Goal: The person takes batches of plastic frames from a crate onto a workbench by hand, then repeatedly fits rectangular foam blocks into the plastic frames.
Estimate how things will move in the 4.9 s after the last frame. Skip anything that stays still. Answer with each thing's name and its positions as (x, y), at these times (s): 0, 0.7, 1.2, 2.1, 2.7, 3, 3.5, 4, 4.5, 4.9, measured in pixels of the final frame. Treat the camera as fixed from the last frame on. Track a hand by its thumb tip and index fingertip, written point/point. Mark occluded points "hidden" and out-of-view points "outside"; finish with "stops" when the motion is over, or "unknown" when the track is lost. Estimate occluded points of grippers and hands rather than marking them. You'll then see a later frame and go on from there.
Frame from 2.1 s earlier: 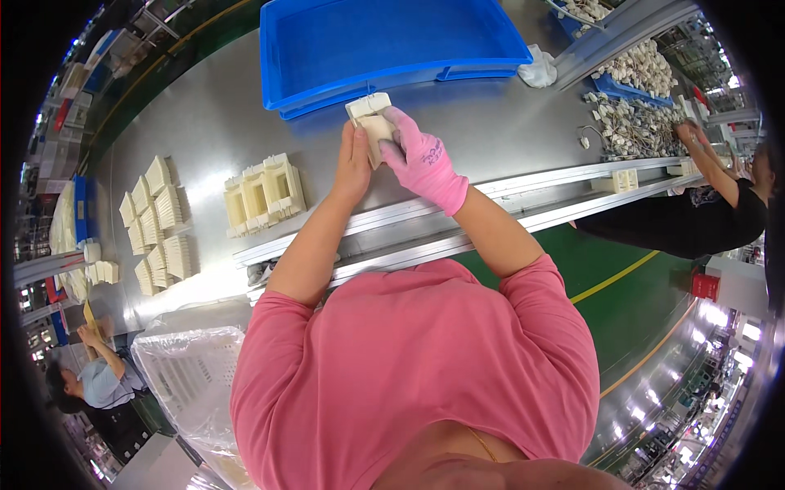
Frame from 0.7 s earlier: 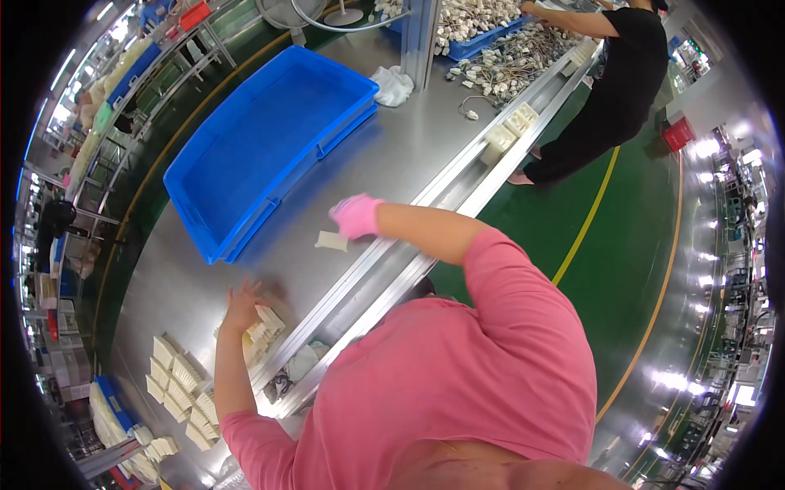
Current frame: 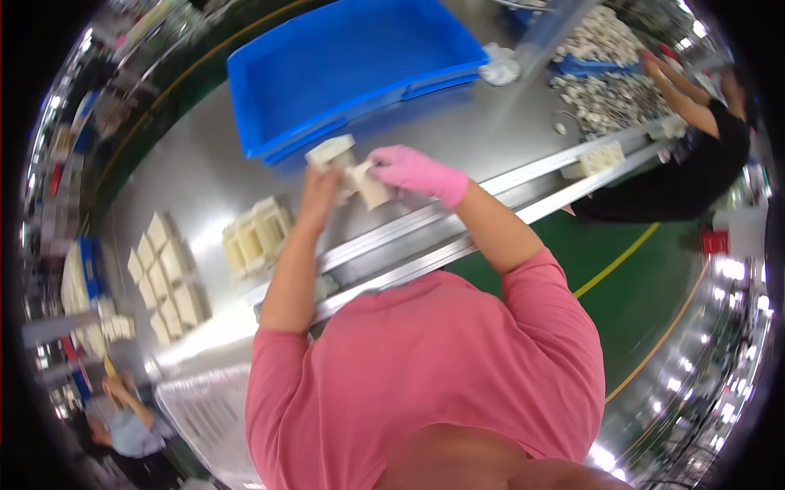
cream plastic frame: (334, 167) (357, 158) (377, 178) (506, 169) (579, 170) stops
rectangular foam block: (369, 184) (361, 170) hidden hidden hidden hidden hidden hidden hidden hidden
stack of cream plastic frames: (256, 236) (256, 236) (256, 236) (284, 221) (311, 198) stops
stack of foam blocks: (189, 305) (189, 305) (189, 305) (189, 305) (189, 305) (195, 307) (211, 287) (314, 161) (408, 164) (408, 170)
cream plastic frame: hidden hidden hidden hidden hidden hidden hidden hidden (351, 186) (340, 146)
left hand: (328, 165)/(330, 161) (344, 165)/(353, 150) (370, 177)/(377, 171) (273, 222)/(267, 217) (212, 263)/(203, 244) (193, 315)/(185, 290) (232, 294)/(195, 282) (335, 174)/(314, 152) (348, 153)/(347, 140) (332, 134)/(333, 123)
right hand: (371, 178)/(371, 180) (370, 174)/(371, 150) (393, 169)/(378, 135) (530, 159)/(542, 150) (379, 151)/(390, 155) (379, 151)/(388, 157) (374, 161)/(381, 165) (363, 152)/(364, 136) (407, 160)/(412, 131) (431, 150)/(436, 129)

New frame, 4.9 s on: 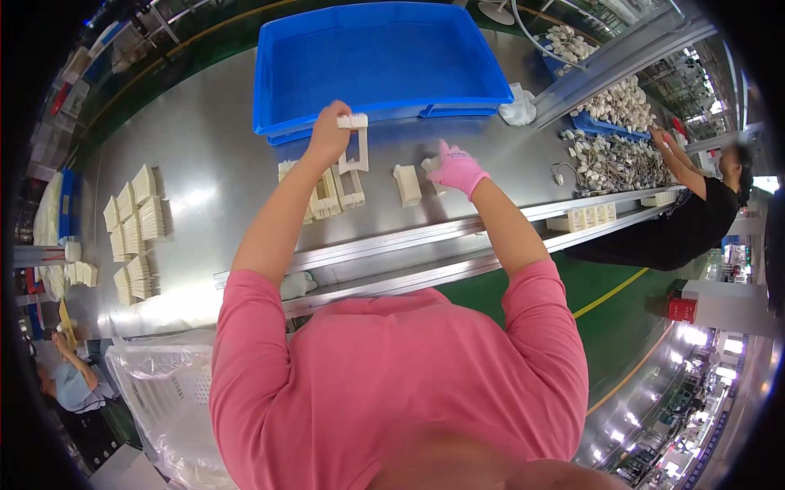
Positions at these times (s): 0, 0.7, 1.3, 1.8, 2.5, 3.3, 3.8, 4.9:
cream plastic frame: (353, 143) (379, 168) (385, 164) (421, 230) (558, 224) (558, 224) (558, 224) hidden
rectangular foam block: (433, 171) (412, 177) (389, 168) hidden hidden hidden hidden hidden
cream plastic frame: (351, 189) (351, 189) (351, 189) (351, 189) (392, 173) (386, 168) (396, 178) (544, 229)
rectangular foam block: hidden hidden (446, 169) (446, 169) (433, 169) (390, 175) hidden hidden
cream plastic frame: hidden hidden hidden hidden hidden (321, 181) (321, 181) (369, 174)
left hand: (347, 129)/(351, 119) (371, 157)/(375, 156) (375, 161)/(383, 150) (421, 207)/(424, 209) (378, 165)/(381, 154) (370, 162)/(382, 158) (393, 175)/(398, 166) (351, 164)/(357, 157)
right hand: (436, 170)/(445, 150) (419, 168)/(424, 173) (396, 180)/(401, 151) (444, 208)/(434, 170) (434, 174)/(443, 162) (394, 187)/(404, 158) (404, 200)/(400, 163) (436, 179)/(441, 161)

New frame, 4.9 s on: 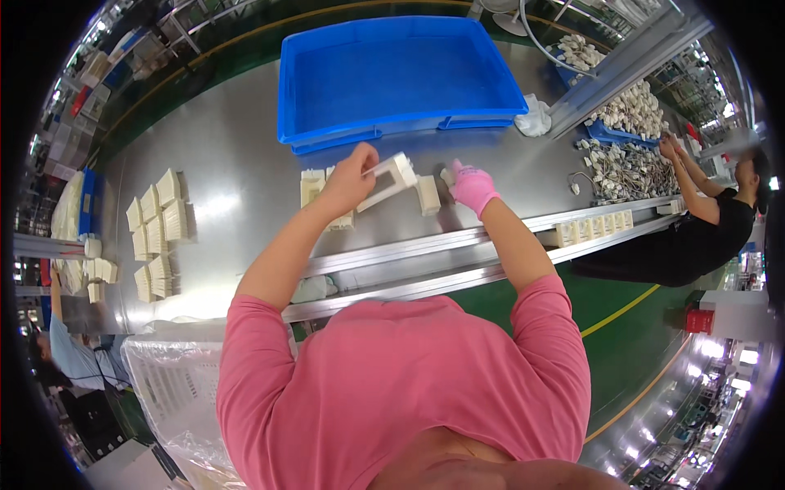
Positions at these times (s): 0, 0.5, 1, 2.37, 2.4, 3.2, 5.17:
cream plastic frame: (386, 181) (403, 175) (403, 167) (551, 226) (552, 227) (552, 227) hidden
rectangular foam block: (449, 180) (407, 184) (404, 178) hidden hidden hidden hidden
cream plastic frame: hidden (338, 193) (338, 193) (334, 194) (333, 195) (399, 172) (563, 231)
rectangular foam block: hidden (455, 180) (455, 180) (455, 180) (455, 180) (418, 187) hidden
cream plastic frame: hidden hidden hidden hidden hidden (339, 201) (389, 178)
left hand: (369, 173)/(374, 166) (395, 172)/(396, 173) (389, 169)/(399, 159) (332, 176)/(337, 160) (328, 177)/(335, 163) (395, 169)/(397, 168) (385, 163)/(386, 169)
right hand: (452, 187)/(457, 170) (413, 182)/(418, 168) (410, 188)/(420, 159) (519, 217)/(530, 198) (512, 207)/(523, 189) (426, 183)/(427, 186) (451, 186)/(455, 168)

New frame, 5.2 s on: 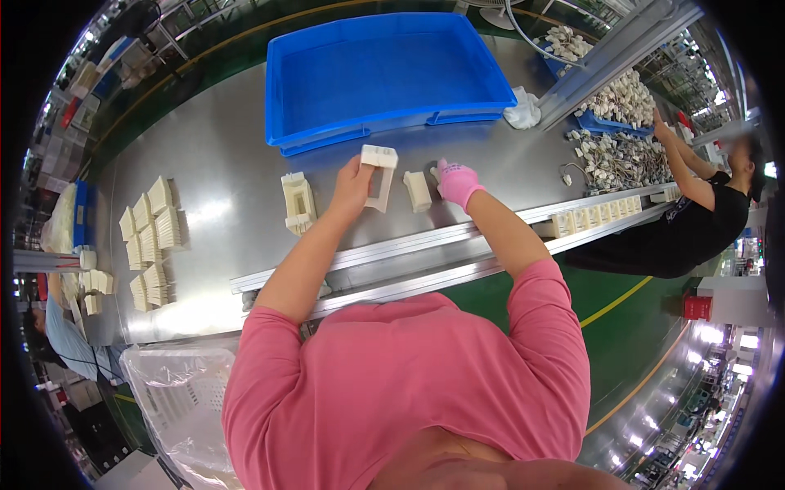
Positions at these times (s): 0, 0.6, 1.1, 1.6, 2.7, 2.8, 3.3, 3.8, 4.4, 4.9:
cream plastic frame: (378, 176) (386, 173) (393, 184) (467, 242) (539, 226) (539, 226) (539, 226) (539, 226) hidden hidden
rectangular foam block: (438, 176) (389, 176) hidden hidden hidden hidden hidden hidden hidden hidden
cream plastic frame: (297, 198) (297, 198) (297, 198) (297, 198) (391, 174) (394, 172) (392, 174) (430, 241) (543, 227) (543, 227)
rectangular foam block: hidden (442, 178) (442, 178) (442, 178) (407, 183) (401, 180) (389, 175) hidden hidden hidden
cream plastic frame: hidden hidden hidden hidden (298, 199) (298, 199) (298, 199) (298, 199) (322, 174) (372, 178)
rectangular foam block: hidden hidden hidden hidden hidden hidden (445, 179) (445, 179) (445, 179) (440, 160)
left hand: (374, 161)/(375, 167) (380, 172)/(387, 167) (389, 176)/(393, 168) (350, 194)/(367, 184) (389, 171)/(389, 170) (389, 169)/(393, 169) (385, 172)/(392, 164) (389, 210)/(394, 200) (312, 164)/(316, 153) (365, 163)/(370, 168)
right hand: (441, 183)/(445, 164) (396, 186)/(399, 166) (403, 200)/(395, 166) (480, 229)/(478, 206) (412, 185)/(415, 187) (404, 187)/(408, 176) (400, 197)/(399, 164) (442, 226)/(432, 196) (471, 185)/(475, 169) (446, 166)/(448, 162)

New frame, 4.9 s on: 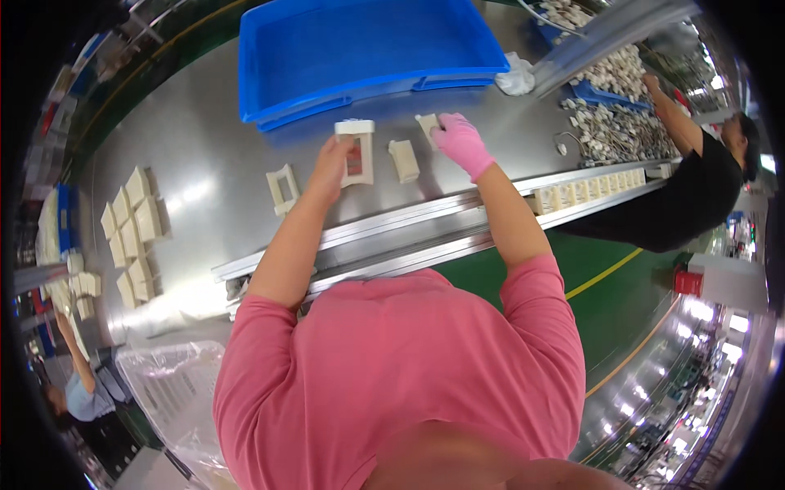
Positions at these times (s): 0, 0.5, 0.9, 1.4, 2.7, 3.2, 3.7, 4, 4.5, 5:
cream plastic frame: (356, 152) (370, 138) (378, 152) (460, 218) (528, 204) (528, 204) (528, 204) hidden hidden hidden
rectangular foam block: (429, 130) (375, 148) hidden hidden hidden hidden hidden hidden hidden hidden
cream plastic frame: (283, 190) (283, 190) (283, 190) (283, 190) (371, 143) (382, 154) (464, 215) (543, 199) hidden hidden
rectangular foam block: hidden hidden hidden (403, 159) (374, 151) hidden hidden hidden hidden hidden
left hand: (349, 136)/(354, 140) (358, 139)/(369, 132) (373, 145)/(379, 139) (336, 171)/(349, 160) (364, 146)/(370, 134) (375, 153)/(382, 143) (391, 190)/(394, 186) (394, 198)/(394, 196) (394, 189)/(390, 186) (191, 379)/(188, 374)
right hand: (435, 136)/(438, 132) (383, 157)/(392, 127) (387, 172)/(380, 132) (469, 203)/(470, 182) (381, 163)/(388, 134) (387, 176)/(379, 144) (456, 214)/(463, 186) (515, 204)/(527, 176) (488, 126)/(483, 101) (235, 324)/(219, 321)

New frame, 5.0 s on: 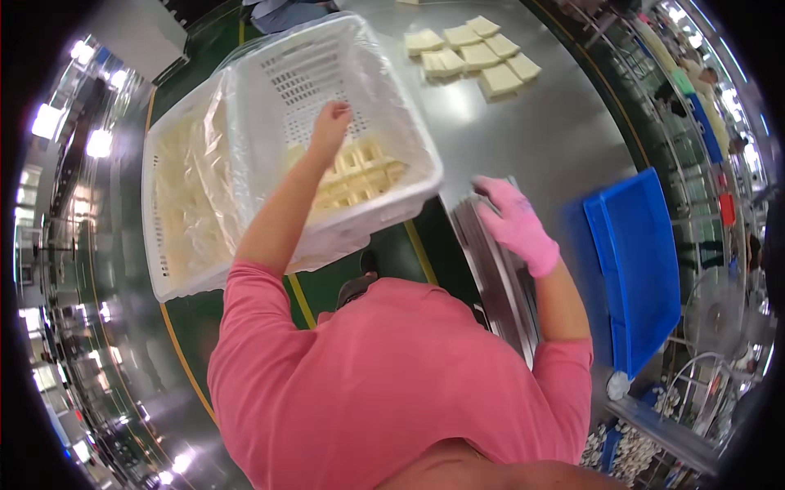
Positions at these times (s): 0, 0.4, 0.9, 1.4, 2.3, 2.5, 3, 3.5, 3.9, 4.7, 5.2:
batch of cream plastic frames: (347, 160) (347, 160) (349, 176) (345, 174) (344, 174) (343, 175) (324, 126) (290, 51) (480, 54) (570, 234) (565, 233)
left hand: (356, 112)/(355, 107) (315, 132)/(312, 127) (303, 161)/(303, 161) (326, 178)/(315, 188) (327, 168)/(315, 182) (328, 170)/(317, 182) (309, 131)/(298, 141) (267, 61)/(241, 61) (429, 26)/(408, 8) (580, 204)/(571, 197) (580, 177)/(573, 184)
right hand: (485, 204)/(480, 182) (351, 130)/(353, 123) (381, 154)/(383, 146) (367, 158)/(372, 160) (356, 155)/(367, 155) (356, 156)/(367, 155) (341, 110)/(351, 114) (337, 48)/(379, 30) (517, 77)/(562, 91) (592, 260)/(584, 258) (580, 281)/(584, 280)

